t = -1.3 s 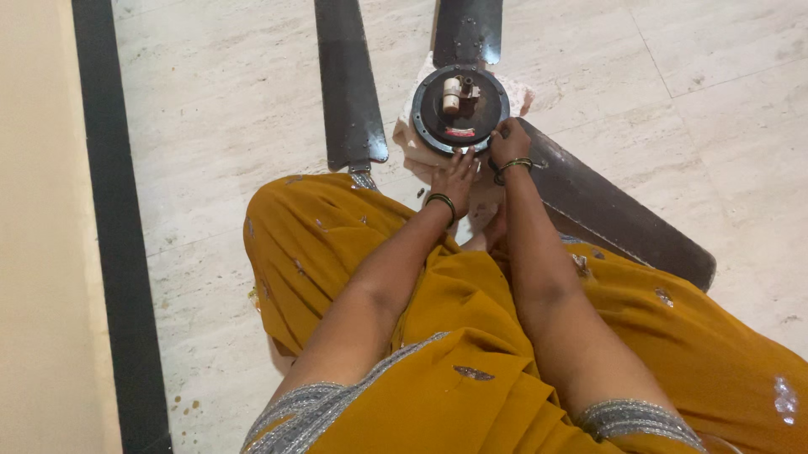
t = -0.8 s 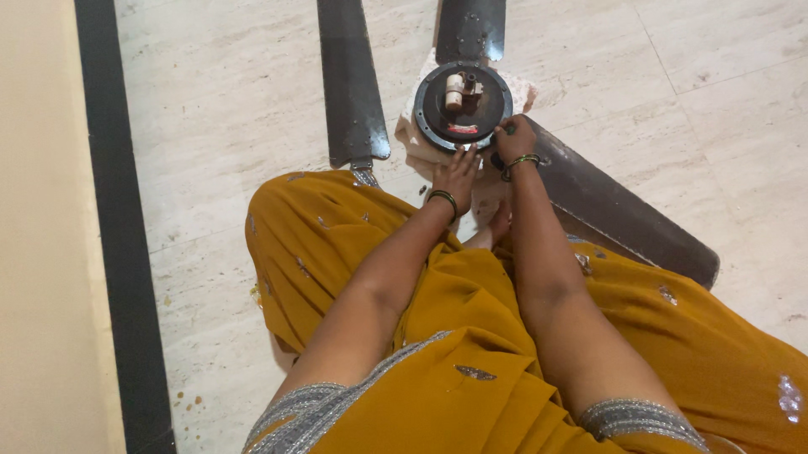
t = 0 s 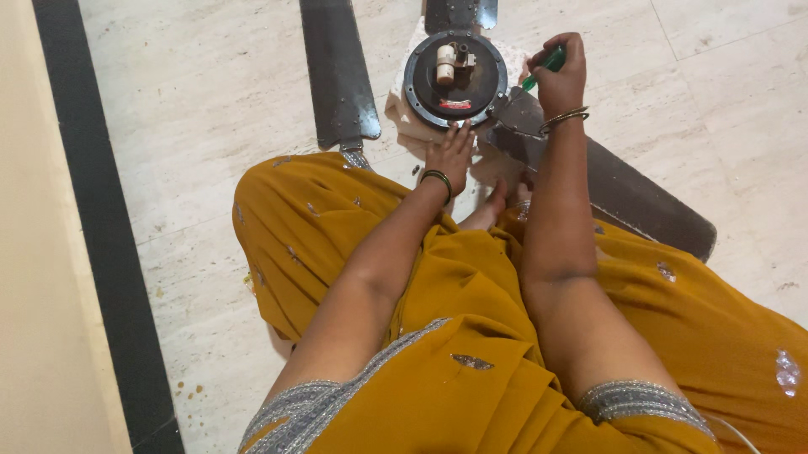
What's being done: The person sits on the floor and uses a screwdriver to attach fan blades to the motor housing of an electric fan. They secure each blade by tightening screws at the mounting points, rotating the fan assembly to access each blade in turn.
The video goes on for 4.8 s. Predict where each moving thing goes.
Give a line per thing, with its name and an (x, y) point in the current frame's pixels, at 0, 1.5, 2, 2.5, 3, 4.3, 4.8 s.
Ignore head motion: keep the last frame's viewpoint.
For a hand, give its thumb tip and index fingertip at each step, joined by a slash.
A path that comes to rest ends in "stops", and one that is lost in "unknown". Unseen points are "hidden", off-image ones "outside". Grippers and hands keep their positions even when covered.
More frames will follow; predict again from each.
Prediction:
green-handled screwdriver: (535, 76) (503, 103) hidden hidden hidden hidden hidden
left hand: (461, 165)/(472, 131) (466, 160)/(472, 129) (458, 168)/(469, 133) (460, 168)/(470, 133) (473, 153)/(473, 127) (487, 106)/(491, 105) (489, 109)/(492, 101)
right hand: (538, 71)/(550, 47) (492, 106)/(494, 102) (489, 99)/(497, 97) (487, 105)/(495, 102) (487, 104)/(498, 104) (492, 105)/(499, 105) (496, 103)/(500, 104)

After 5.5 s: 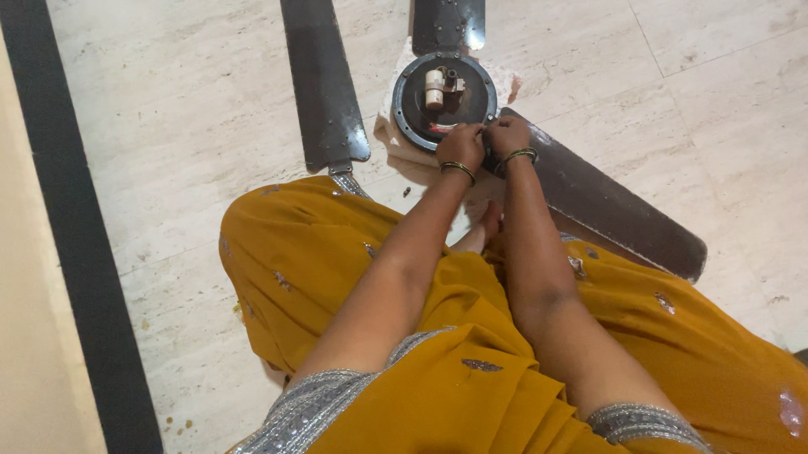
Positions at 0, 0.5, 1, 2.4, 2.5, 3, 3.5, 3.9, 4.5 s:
green-handled screwdriver: hidden (528, 115) (516, 110) (510, 111) (510, 110) (503, 111) (503, 111) (499, 115) (507, 111)
right hand: (488, 127)/(489, 130) (531, 99)/(545, 86) (518, 96)/(527, 89) (509, 105)/(523, 86) (508, 107)/(522, 88) (506, 112)/(507, 94) (508, 113)/(508, 95) (501, 117)/(500, 102) (505, 112)/(512, 96)

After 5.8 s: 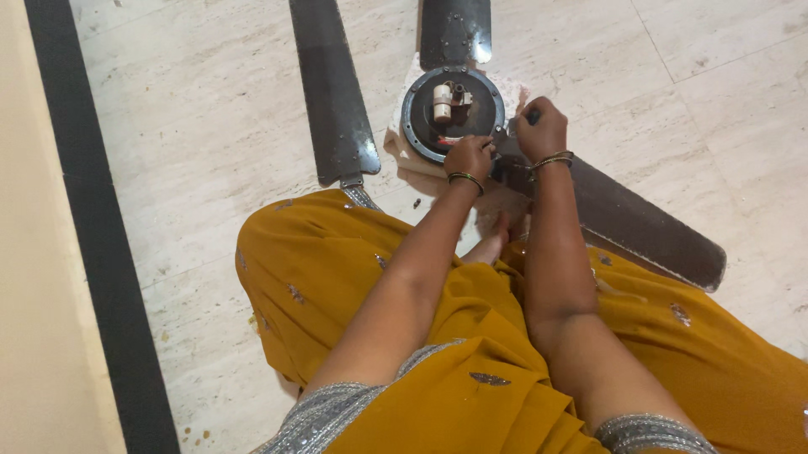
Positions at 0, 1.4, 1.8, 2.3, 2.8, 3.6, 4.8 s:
green-handled screwdriver: (532, 121) hidden (513, 174) (510, 177) (510, 176) (503, 182) (529, 128)
dark fan blade: (621, 213) (621, 213) (616, 212) (604, 221) (603, 218) stops
left hand: (491, 147)/(490, 140) (485, 181)/(474, 169) (500, 180)/(499, 189) (496, 179)/(492, 188) (498, 180)/(493, 187) (475, 171)/(483, 141) (477, 169)/(482, 142)
right hand: (521, 118)/(526, 114) (492, 142)/(500, 140) (489, 146)/(495, 146) (488, 149)/(499, 147) (491, 142)/(499, 142) (496, 135)/(500, 138) (542, 111)/(550, 93)

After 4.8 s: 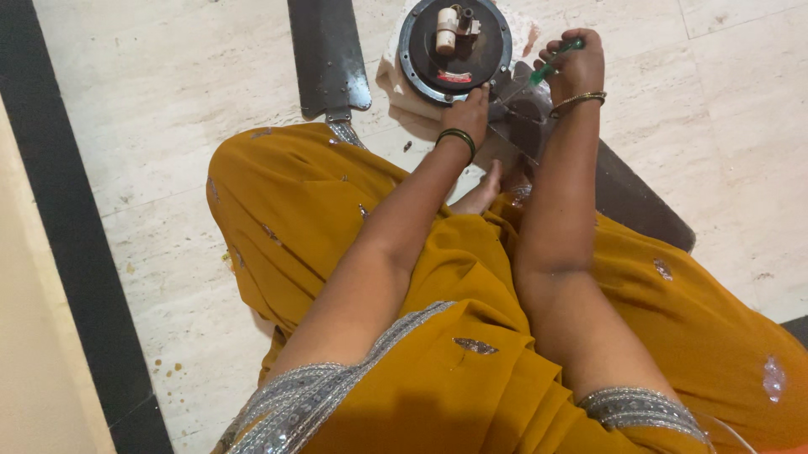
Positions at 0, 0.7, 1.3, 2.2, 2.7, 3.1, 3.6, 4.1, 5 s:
green-handled screwdriver: (540, 72) (534, 52) (528, 46) (517, 42) (521, 47) (519, 45) (521, 48) (517, 53) (536, 39)
left hand: (476, 113)/(485, 83) (475, 114)/(484, 82) (478, 113)/(485, 82) (484, 99)/(489, 80) (481, 105)/(489, 76) (479, 108)/(487, 77) (478, 109)/(486, 77) (478, 115)/(489, 84) (466, 132)/(478, 93)
right hand: (558, 53)/(570, 32) (535, 41)/(553, 29) (514, 38)/(540, 26) (514, 50)/(520, 23) (514, 45)/(533, 27) (517, 50)/(528, 26) (521, 33)/(531, 15) (522, 31)/(535, 22) (539, 46)/(541, 18)

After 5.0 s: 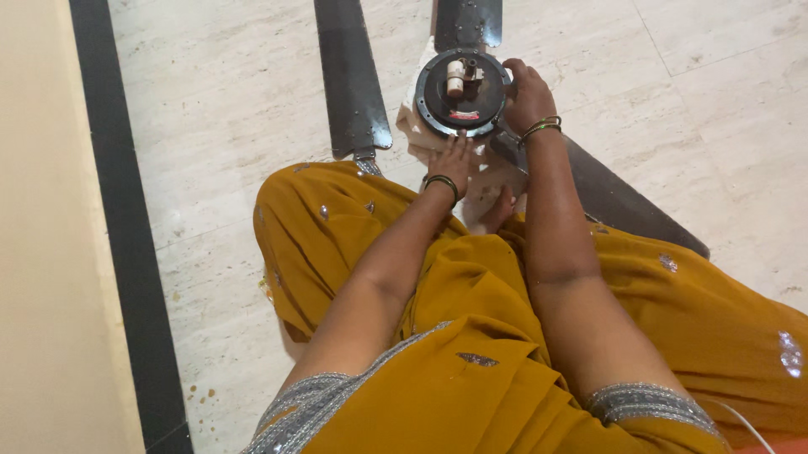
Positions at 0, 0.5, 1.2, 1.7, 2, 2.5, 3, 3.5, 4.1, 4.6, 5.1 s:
right hand: (511, 91)/(509, 68) (517, 88)/(518, 74) (516, 81)/(526, 68) (516, 87)/(522, 77) (512, 90)/(511, 75) (513, 90)/(516, 70) (504, 84)/(520, 83) (503, 91)/(504, 73) (500, 87)/(514, 80) (502, 98)/(497, 74) (491, 88)/(510, 81)

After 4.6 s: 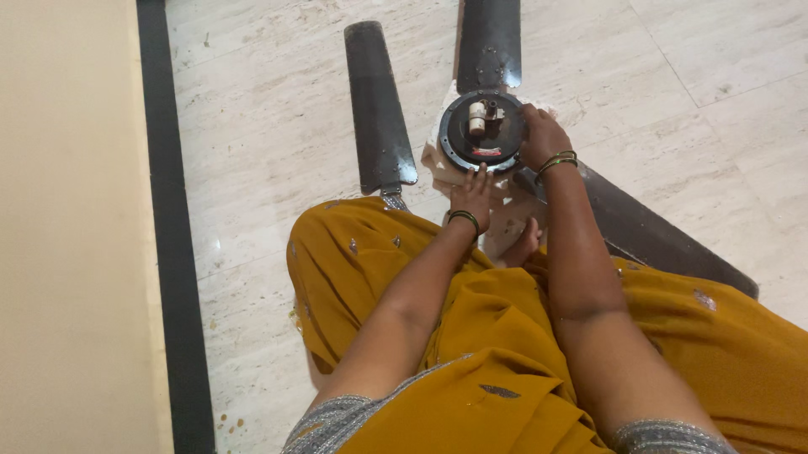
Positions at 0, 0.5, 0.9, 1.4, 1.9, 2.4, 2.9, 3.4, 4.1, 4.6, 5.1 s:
right hand: (528, 135)/(523, 112) (517, 126)/(536, 118) (522, 128)/(531, 115) (521, 126)/(539, 122) (525, 128)/(536, 117) (523, 120)/(541, 117) (526, 125)/(532, 114) (529, 123)/(533, 109) (527, 135)/(528, 115) (528, 132)/(531, 120) (524, 131)/(537, 123)

